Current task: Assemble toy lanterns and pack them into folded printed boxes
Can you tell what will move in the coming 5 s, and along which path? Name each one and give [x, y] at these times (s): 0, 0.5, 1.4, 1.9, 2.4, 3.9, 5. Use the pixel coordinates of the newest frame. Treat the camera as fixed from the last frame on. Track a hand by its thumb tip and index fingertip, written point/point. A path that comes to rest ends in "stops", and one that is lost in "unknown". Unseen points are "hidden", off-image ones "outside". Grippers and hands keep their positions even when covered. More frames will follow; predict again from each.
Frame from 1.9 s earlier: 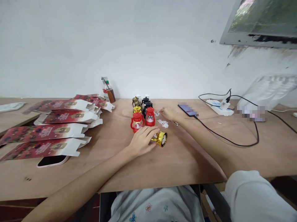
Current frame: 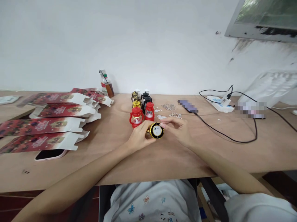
gold toy lantern: [155, 130] [155, 130] [155, 132] [157, 139] [157, 137] [157, 137] [157, 135]
left hand: [155, 136]/[156, 125] [155, 136]/[156, 126] [157, 136]/[156, 127] [160, 146]/[158, 133] [160, 141]/[162, 128] [160, 142]/[160, 132] [160, 139]/[158, 129]
right hand: [161, 126]/[161, 123] [162, 129]/[159, 126] [161, 132]/[162, 133] [169, 121]/[169, 123] [175, 110]/[175, 111] [180, 102]/[176, 100] [175, 103]/[175, 104]

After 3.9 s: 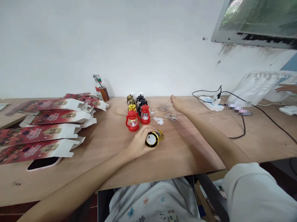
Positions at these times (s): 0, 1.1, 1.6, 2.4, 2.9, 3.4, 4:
gold toy lantern: [154, 138] [153, 136] [154, 134] [147, 125] [151, 128] [152, 129] [155, 133]
small metal hanging ring: hidden hidden [171, 118] [164, 125] [167, 128] [168, 128] [170, 132]
left hand: [156, 143]/[155, 133] [156, 140]/[154, 131] [150, 130]/[145, 132] [148, 129]/[137, 122] [154, 133]/[141, 125] [154, 134]/[143, 125] [158, 139]/[147, 128]
right hand: [174, 103]/[171, 101] [170, 104]/[170, 106] [168, 111]/[174, 115] [169, 120]/[176, 129] [167, 124]/[174, 130] [168, 122]/[175, 130] [163, 122]/[169, 128]

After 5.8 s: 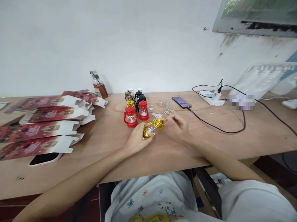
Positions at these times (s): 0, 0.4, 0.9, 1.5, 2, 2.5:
gold toy lantern: [153, 128] [152, 128] [155, 130] [169, 123] stops
red printed cardboard box: [47, 102] [47, 102] [47, 102] [47, 102] [53, 93] [142, 68]
left hand: [152, 135]/[150, 126] [156, 138]/[150, 130] [157, 140]/[153, 129] [95, 114]/[94, 99] [78, 97]/[69, 77] [140, 88]/[144, 64]
right hand: [168, 119]/[164, 123] [158, 140]/[155, 134] [151, 138]/[153, 117] [165, 126]/[168, 116] [163, 114]/[162, 103] [151, 79]/[145, 78]

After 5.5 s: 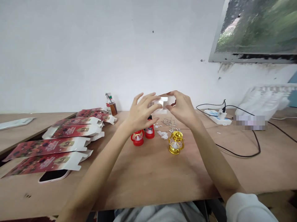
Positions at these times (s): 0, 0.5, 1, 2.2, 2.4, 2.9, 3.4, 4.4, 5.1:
gold toy lantern: [175, 142] [175, 142] [175, 142] [175, 142] [175, 142] [175, 142] [175, 142] [175, 142] [170, 112]
red printed cardboard box: [159, 104] [153, 107] [148, 107] [148, 116] [152, 120] [156, 115] [148, 97] [141, 103] [151, 110]
left hand: [158, 116]/[160, 109] [154, 116]/[156, 103] [148, 107]/[150, 105] [146, 117]/[150, 113] [150, 122]/[157, 116] [167, 147]/[172, 141] [155, 110]/[151, 91] [142, 107]/[137, 91] [152, 116]/[150, 99]
right hand: [169, 106]/[165, 97] [161, 110]/[155, 100] [161, 104]/[153, 99] [149, 115]/[152, 107] [146, 119]/[145, 109] [157, 100]/[151, 105] [154, 108]/[150, 102] [172, 140]/[175, 131] [174, 94]/[174, 91]

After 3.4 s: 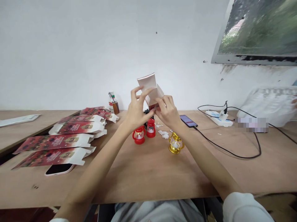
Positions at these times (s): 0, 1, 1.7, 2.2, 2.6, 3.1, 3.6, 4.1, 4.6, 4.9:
gold toy lantern: [175, 142] [175, 142] [172, 112] [176, 105] [171, 111] [167, 112] [168, 110] [168, 112] [166, 120] [164, 133]
red printed cardboard box: [151, 97] [144, 102] [154, 109] [165, 128] [164, 131] [163, 126] [164, 124] [166, 128] [166, 130] [162, 138]
left hand: [157, 110]/[154, 91] [144, 107]/[140, 91] [153, 115]/[152, 99] [169, 127]/[164, 110] [171, 128]/[165, 110] [169, 123]/[162, 108] [168, 122]/[161, 107] [167, 122]/[162, 107] [167, 129]/[167, 110] [162, 139]/[164, 124]
right hand: [156, 108]/[152, 102] [172, 139]/[175, 130] [175, 94]/[176, 91] [184, 85]/[180, 87] [168, 97]/[168, 99] [164, 99]/[167, 95] [168, 114]/[168, 100] [165, 113]/[166, 102] [169, 116]/[171, 118] [166, 129]/[166, 133]

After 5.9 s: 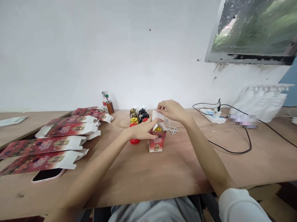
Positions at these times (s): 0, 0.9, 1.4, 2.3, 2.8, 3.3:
left hand: [156, 138]/[162, 122] [150, 134]/[149, 140] [149, 138]/[160, 130] [137, 133]/[151, 129] [139, 136]/[149, 133] [141, 136]/[148, 138]
right hand: [158, 110]/[158, 113] [160, 130]/[153, 124] [157, 126]/[152, 124] [155, 131]/[153, 125] [156, 136]/[152, 126] [155, 137]/[152, 126]

